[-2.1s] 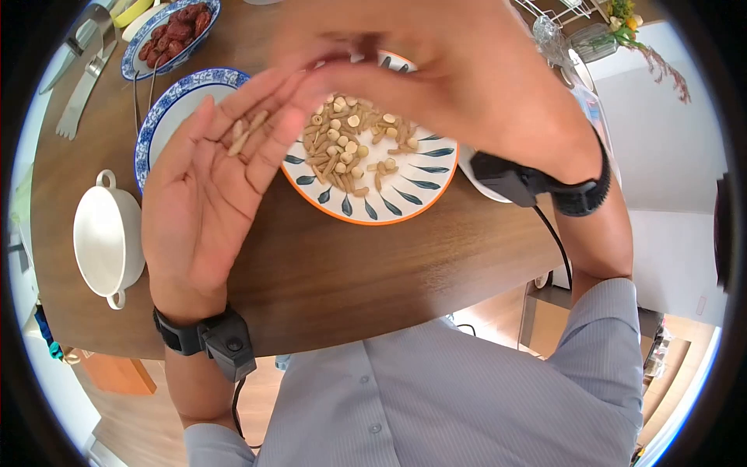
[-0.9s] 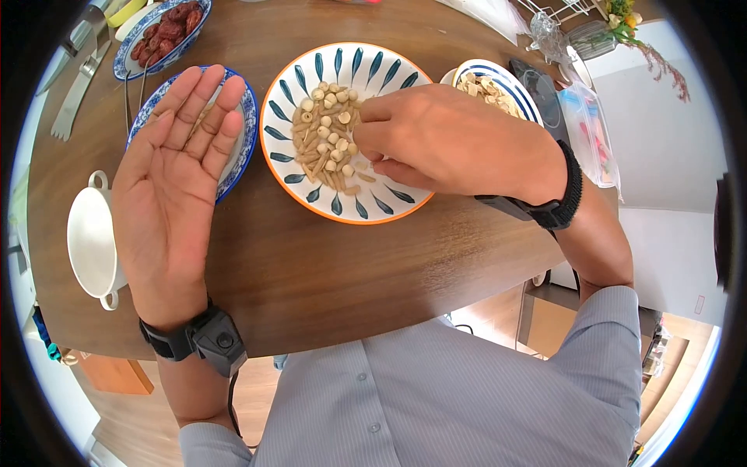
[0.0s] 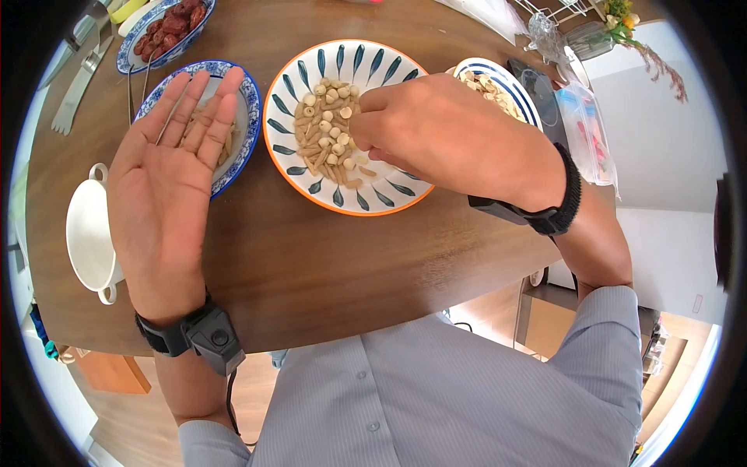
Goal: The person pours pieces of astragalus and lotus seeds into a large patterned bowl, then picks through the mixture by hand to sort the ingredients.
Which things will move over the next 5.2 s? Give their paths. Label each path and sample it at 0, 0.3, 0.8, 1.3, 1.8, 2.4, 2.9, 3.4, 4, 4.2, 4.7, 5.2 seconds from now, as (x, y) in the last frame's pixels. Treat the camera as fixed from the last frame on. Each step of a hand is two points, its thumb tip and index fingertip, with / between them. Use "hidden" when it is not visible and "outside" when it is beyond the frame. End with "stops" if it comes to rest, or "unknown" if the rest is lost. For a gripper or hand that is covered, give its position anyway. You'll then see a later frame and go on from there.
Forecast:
right hand: (382, 147)/(384, 137) (378, 151)/(381, 147) (381, 145)/(380, 138) (519, 104)/(520, 100) (407, 114)/(405, 106) (377, 117)/(371, 113) (381, 114)/(373, 107) (385, 120)/(375, 108) (515, 89)/(521, 85) (518, 85)/(519, 80) (414, 124)/(411, 114) (398, 127)/(383, 118)

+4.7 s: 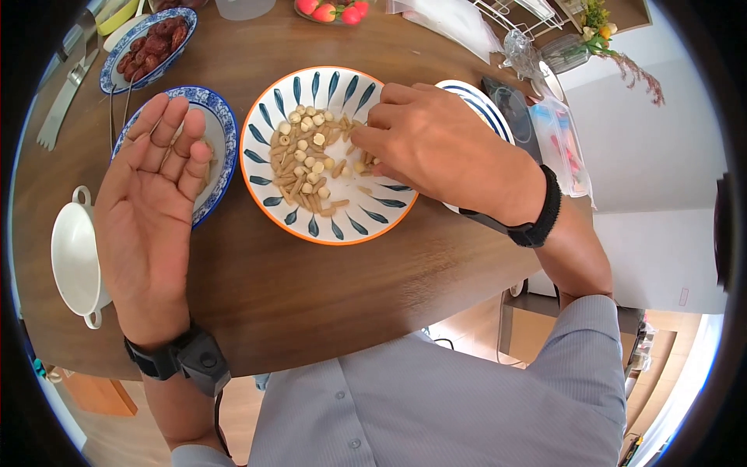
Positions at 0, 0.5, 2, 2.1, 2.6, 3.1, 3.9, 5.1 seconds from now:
small bunch of tan root sticks: hidden hidden (357, 164) (355, 164) (322, 160) (268, 155) (208, 146) (177, 142)
left hand: (129, 140)/(166, 100) (134, 142)/(163, 98) (138, 134)/(179, 94) (136, 134)/(181, 92) (144, 132)/(187, 93) (189, 130)/(278, 106) (158, 120)/(232, 94) (135, 132)/(173, 97)
right hand: (387, 151)/(384, 142) (370, 155)/(356, 146) (365, 165)/(369, 155) (364, 163)/(365, 154) (366, 160)/(360, 148) (294, 154)/(289, 129) (306, 101)/(300, 84) (358, 172)/(347, 165)

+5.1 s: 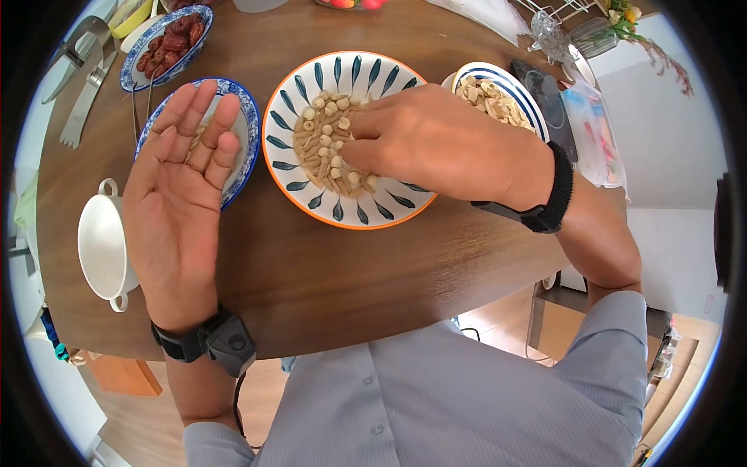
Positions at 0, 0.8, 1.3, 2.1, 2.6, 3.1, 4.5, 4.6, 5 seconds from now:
pinch of lotus seeds: hidden hidden hidden hidden hidden hidden (349, 103) (289, 57) (162, 169)
left hand: (155, 125)/(192, 90) (152, 127)/(192, 91) (105, 147)/(139, 94) (119, 137)/(156, 89) (117, 140)/(153, 91) (105, 146)/(143, 97) (128, 139)/(182, 156) (164, 146)/(248, 202) (213, 144)/(282, 125)
right hand: (383, 156)/(371, 149) (385, 152)/(383, 138) (232, 140)/(232, 130) (375, 151)/(376, 141) (389, 156)/(395, 142) (359, 126)/(366, 116) (324, 115)/(315, 105) (245, 87)/(244, 77) (95, 229)/(97, 219)

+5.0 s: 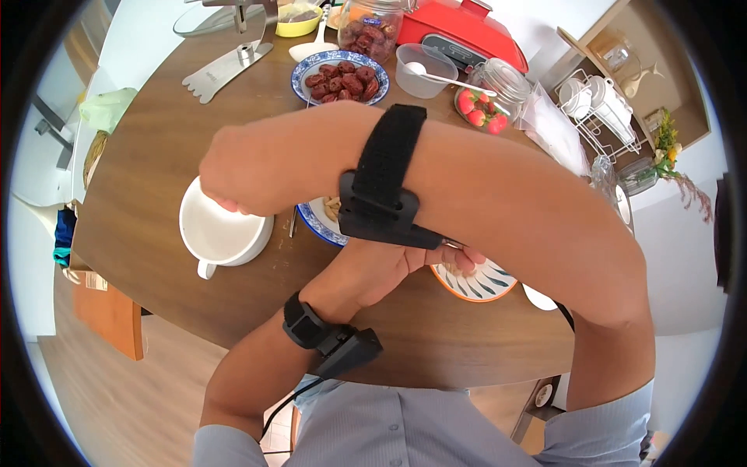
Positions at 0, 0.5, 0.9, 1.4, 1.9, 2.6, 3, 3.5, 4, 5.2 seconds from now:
pinch of lotus seeds: (379, 198) (248, 225) (248, 225) (248, 225) (248, 225) (248, 225) (248, 225) (248, 225) hidden hidden
left hand: (438, 208)/(473, 217) (391, 182)/(422, 166) (408, 195)/(444, 178) (387, 179)/(422, 161) (391, 181)/(428, 166) (455, 242)/(473, 255) (441, 240)/(467, 247) (419, 209)/(445, 210) (409, 205)/(437, 199) (440, 259)/(465, 270)
right hand: (251, 195)/(248, 187) (477, 234)/(472, 229) (462, 255)/(466, 245) (468, 222)/(467, 217) (459, 233)/(456, 224) (248, 209)/(250, 194) (288, 168)/(279, 160) (486, 233)/(482, 231) (479, 242)/(480, 237) (395, 157)/(393, 141)

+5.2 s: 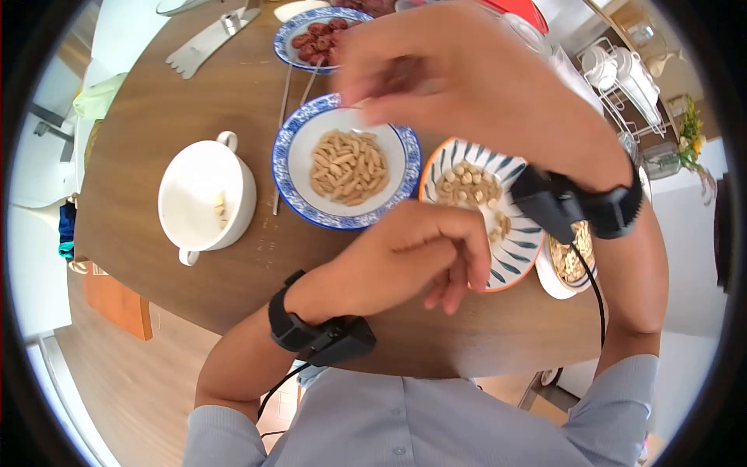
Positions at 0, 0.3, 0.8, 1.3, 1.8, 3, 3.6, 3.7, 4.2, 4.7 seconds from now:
left hand: (440, 249)/(469, 265) (445, 282)/(447, 306) (408, 207)/(427, 227) (394, 166)/(424, 173) (387, 166)/(417, 173) (448, 281)/(465, 300) (414, 178)/(444, 196) (415, 177)/(447, 196) (408, 174)/(441, 190) (450, 255)/(478, 271)
right hand: (380, 123)/(376, 103) (194, 191)/(199, 181) (474, 209)/(474, 203) (472, 218)/(474, 210) (475, 212)/(464, 199) (235, 158)/(245, 143) (469, 220)/(469, 216) (470, 222)/(469, 219) (478, 218)/(475, 209) (221, 162)/(228, 143)

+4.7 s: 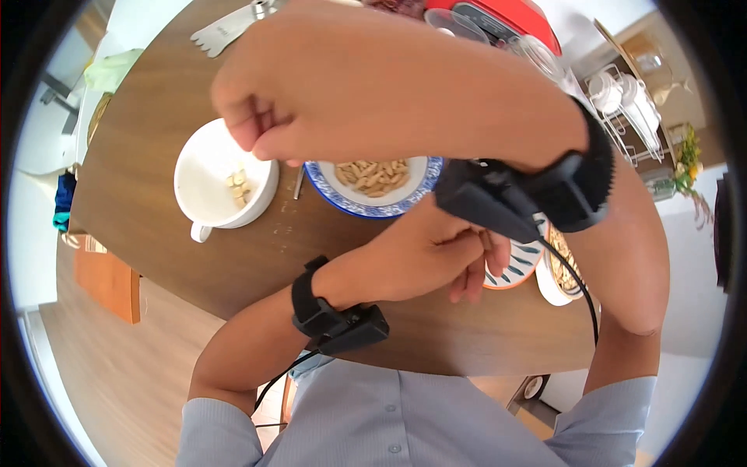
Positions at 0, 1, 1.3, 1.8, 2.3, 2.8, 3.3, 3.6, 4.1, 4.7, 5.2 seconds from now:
pinch of lotus seeds: hidden (473, 186) (464, 199) hidden hidden hidden hidden hidden hidden hidden hidden
left hand: (470, 247)/(496, 262) (432, 167)/(467, 177) (432, 160)/(456, 169) (433, 163)/(466, 175) (434, 166)/(461, 174) (434, 165)/(462, 174) (446, 188)/(477, 194) (461, 201)/(480, 212) (447, 183)/(476, 177) (425, 142)/(454, 141) (420, 140)/(450, 136)
right hand: (275, 126)/(283, 111) (484, 188)/(481, 177) (481, 193)/(473, 184) (485, 198)/(475, 186) (482, 205)/(477, 192) (480, 203)/(472, 185) (503, 163)/(493, 151) (263, 140)/(265, 130) (435, 102)/(423, 95) (498, 183)/(495, 175) (508, 188)/(507, 183)

